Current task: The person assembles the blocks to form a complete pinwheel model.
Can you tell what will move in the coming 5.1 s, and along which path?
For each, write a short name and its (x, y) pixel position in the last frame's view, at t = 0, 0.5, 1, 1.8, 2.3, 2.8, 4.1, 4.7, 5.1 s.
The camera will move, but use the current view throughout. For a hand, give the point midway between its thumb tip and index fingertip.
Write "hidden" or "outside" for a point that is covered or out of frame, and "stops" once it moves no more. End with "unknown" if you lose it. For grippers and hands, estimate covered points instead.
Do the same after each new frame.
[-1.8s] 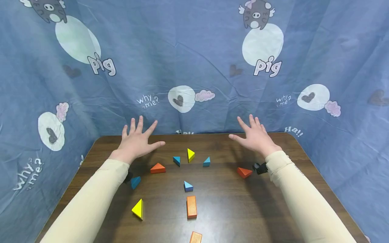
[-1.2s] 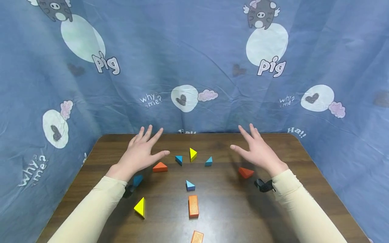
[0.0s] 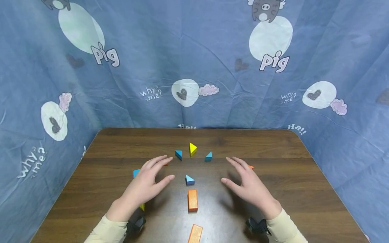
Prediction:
orange rectangular block: (195, 235) (195, 235) (195, 235) (195, 235) (195, 235) (195, 235) (195, 230) (195, 226) (196, 224)
left hand: (168, 167) (173, 180) (176, 186) (183, 194) (185, 193) stops
right hand: (218, 168) (210, 185) (204, 198) (193, 227) (191, 233) (189, 234) (189, 229) (190, 227) (191, 226)

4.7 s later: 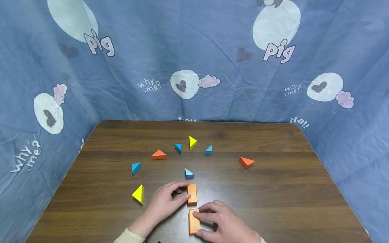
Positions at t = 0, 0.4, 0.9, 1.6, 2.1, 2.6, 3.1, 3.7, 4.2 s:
right hand: (189, 222) (189, 221) (189, 221) (189, 222) (190, 221) (190, 221) (189, 221) (189, 221) (193, 214)

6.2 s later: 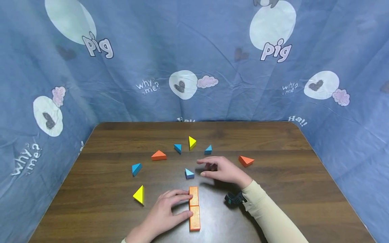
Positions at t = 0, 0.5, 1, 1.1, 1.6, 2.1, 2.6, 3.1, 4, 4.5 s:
small blue triangular block: (189, 173) (189, 173) (189, 173) (189, 173) (190, 175) (193, 176) (194, 180) (194, 182) stops
right hand: (194, 168) (187, 169) (183, 172) (183, 173) (184, 173) (187, 175) (189, 179) (188, 182) (188, 184) (190, 180)

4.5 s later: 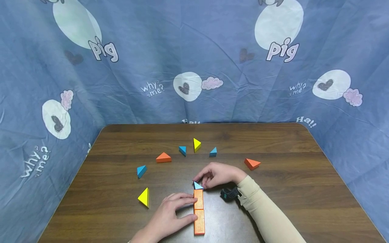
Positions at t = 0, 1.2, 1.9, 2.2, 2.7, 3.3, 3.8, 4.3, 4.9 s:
right hand: (194, 182) (197, 179) (226, 160) (240, 159) (250, 158) (247, 163) stops

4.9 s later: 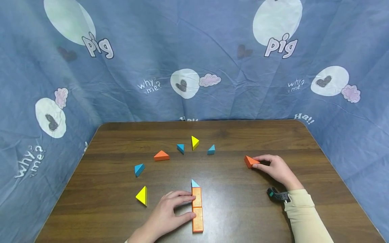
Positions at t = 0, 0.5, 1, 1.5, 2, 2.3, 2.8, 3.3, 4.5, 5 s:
red-orange triangular block: (251, 161) (249, 160) (239, 157) (226, 158) (215, 163) (210, 166) (204, 172) (202, 176) (200, 181) (200, 181)
right hand: (246, 162) (244, 160) (235, 159) (222, 160) (211, 164) (206, 167) (200, 172) (197, 177) (195, 182) (196, 182)

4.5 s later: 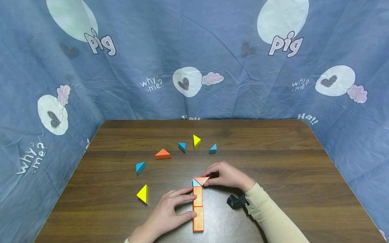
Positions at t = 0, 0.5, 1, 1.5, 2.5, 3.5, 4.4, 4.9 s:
right hand: (197, 181) (197, 182) (197, 182) (198, 181) (208, 161) (212, 147) stops

